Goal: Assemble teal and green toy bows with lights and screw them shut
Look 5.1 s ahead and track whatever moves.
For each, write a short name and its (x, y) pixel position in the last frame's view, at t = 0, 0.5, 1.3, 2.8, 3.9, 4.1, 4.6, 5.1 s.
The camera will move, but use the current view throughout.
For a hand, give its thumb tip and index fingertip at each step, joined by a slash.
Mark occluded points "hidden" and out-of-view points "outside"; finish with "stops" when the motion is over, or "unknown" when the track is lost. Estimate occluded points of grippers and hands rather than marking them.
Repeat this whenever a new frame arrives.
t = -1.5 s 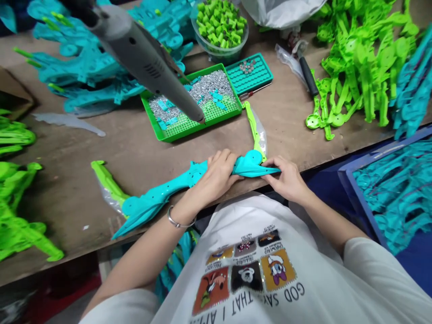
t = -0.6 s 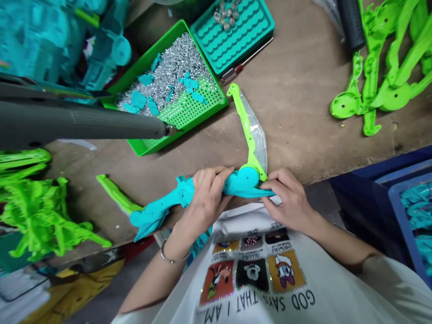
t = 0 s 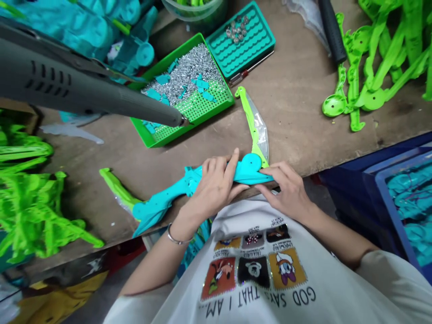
teal and green toy bow: (193, 182) (191, 185) (191, 187) (167, 198) (180, 181) (178, 175) (170, 178) (162, 175)
left hand: (248, 185)/(239, 149) (252, 185)/(243, 151) (193, 186)/(196, 165) (229, 161)/(224, 169) (254, 159)/(238, 163) (251, 156)/(237, 163) (216, 177)/(229, 187) (223, 173)/(234, 163)
right hand: (260, 184)/(261, 174) (261, 185)/(268, 168) (188, 206)/(197, 197) (255, 185)/(254, 180) (254, 183)/(262, 190) (249, 185)/(257, 190) (239, 182)/(249, 185) (203, 152)/(218, 132)

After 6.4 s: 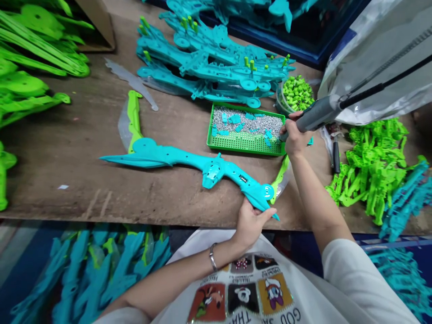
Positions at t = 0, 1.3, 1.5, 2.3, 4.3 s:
teal and green toy bow: (214, 169) (216, 171) (217, 170) (219, 169) (254, 194)
gray electric screwdriver: (317, 114) (326, 180) (328, 194) (300, 128) (300, 128)
left hand: (277, 208)/(265, 194) (284, 216)/(263, 193) (283, 213)/(264, 194) (118, 158)/(125, 167) (186, 196)/(197, 197)

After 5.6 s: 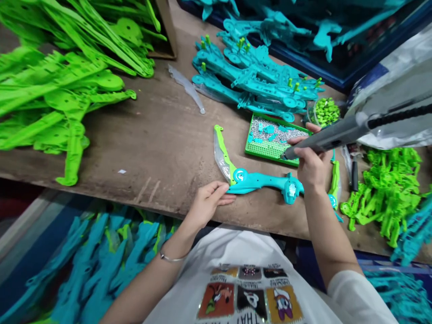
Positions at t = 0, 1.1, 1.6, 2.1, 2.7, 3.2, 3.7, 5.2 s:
teal and green toy bow: (291, 187) (282, 186) (286, 195) (297, 188) (275, 188) (277, 188) (277, 188) (280, 194)
gray electric screwdriver: (331, 137) (332, 144) (321, 155) (309, 166) (317, 128) (306, 125) (376, 168) (363, 200)
left hand: (231, 185)/(231, 189) (232, 185)/(232, 190) (230, 185)/(232, 191) (230, 185)/(232, 191) (208, 187)/(210, 190) (198, 173)/(195, 173) (267, 134)/(268, 130) (299, 186)/(299, 189)
right hand: (297, 141)/(305, 129) (285, 142)/(290, 136) unknown

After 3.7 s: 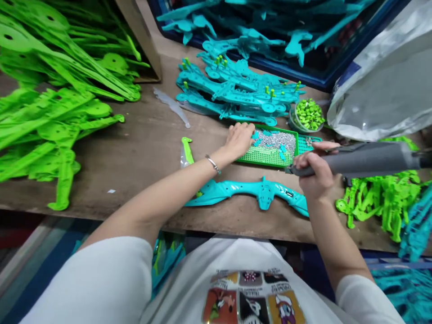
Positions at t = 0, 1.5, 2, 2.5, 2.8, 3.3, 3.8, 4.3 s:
gray electric screwdriver: (358, 161) (359, 195) (357, 193) (357, 194) (358, 194) (353, 191) (340, 185) (342, 141)
left hand: (253, 139)/(253, 135) (289, 188)/(289, 191) (289, 194)/(292, 195) (286, 191)/(289, 198) (289, 191)/(290, 197) (289, 203)/(287, 197) (286, 202)/(290, 194) (283, 203)/(291, 193)
right hand: (312, 151)/(316, 147) (316, 188)/(319, 182) (315, 190)/(321, 182) (316, 188)/(320, 181) (315, 189)/(321, 182) (311, 189)/(313, 182) (307, 195)/(307, 184) (314, 139)/(313, 142)

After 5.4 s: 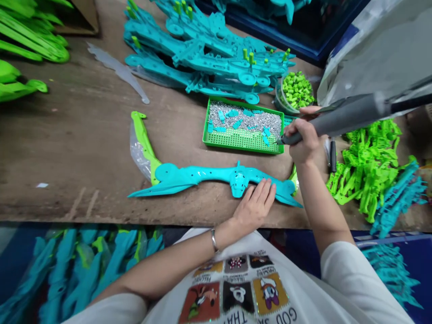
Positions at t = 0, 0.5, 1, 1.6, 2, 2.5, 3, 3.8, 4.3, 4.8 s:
gray electric screwdriver: (337, 118) (316, 165) (321, 152) (317, 116) (339, 123) (312, 160) (318, 150) (317, 115) (367, 182) (356, 186)
right hand: (298, 118)/(298, 122) (276, 169)/(280, 161) (279, 157)/(280, 149) (289, 114)/(290, 118) (295, 123)/(296, 123) (274, 162)/(278, 157) (276, 156)/(277, 149) (291, 112)/(293, 115) (320, 173)/(327, 168) (310, 176)/(316, 174)

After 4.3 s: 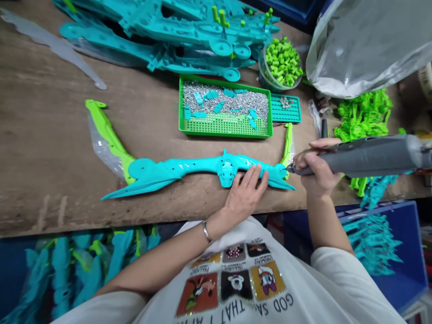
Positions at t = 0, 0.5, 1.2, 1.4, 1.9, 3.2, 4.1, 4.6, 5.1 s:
gray electric screwdriver: (358, 157) (347, 163) (355, 131) (336, 114) (282, 81) hidden (284, 77) (292, 159) (283, 136)
left hand: (260, 189)/(268, 173) (260, 190)/(268, 173) (262, 179)/(263, 162) (249, 164)/(247, 152) (226, 189)/(208, 162) (236, 183)/(221, 156) stops
right hand: (309, 154)/(316, 147) (299, 157)/(306, 155) (305, 137)/(308, 125) (287, 113)/(292, 105) (246, 86)/(252, 93) unknown

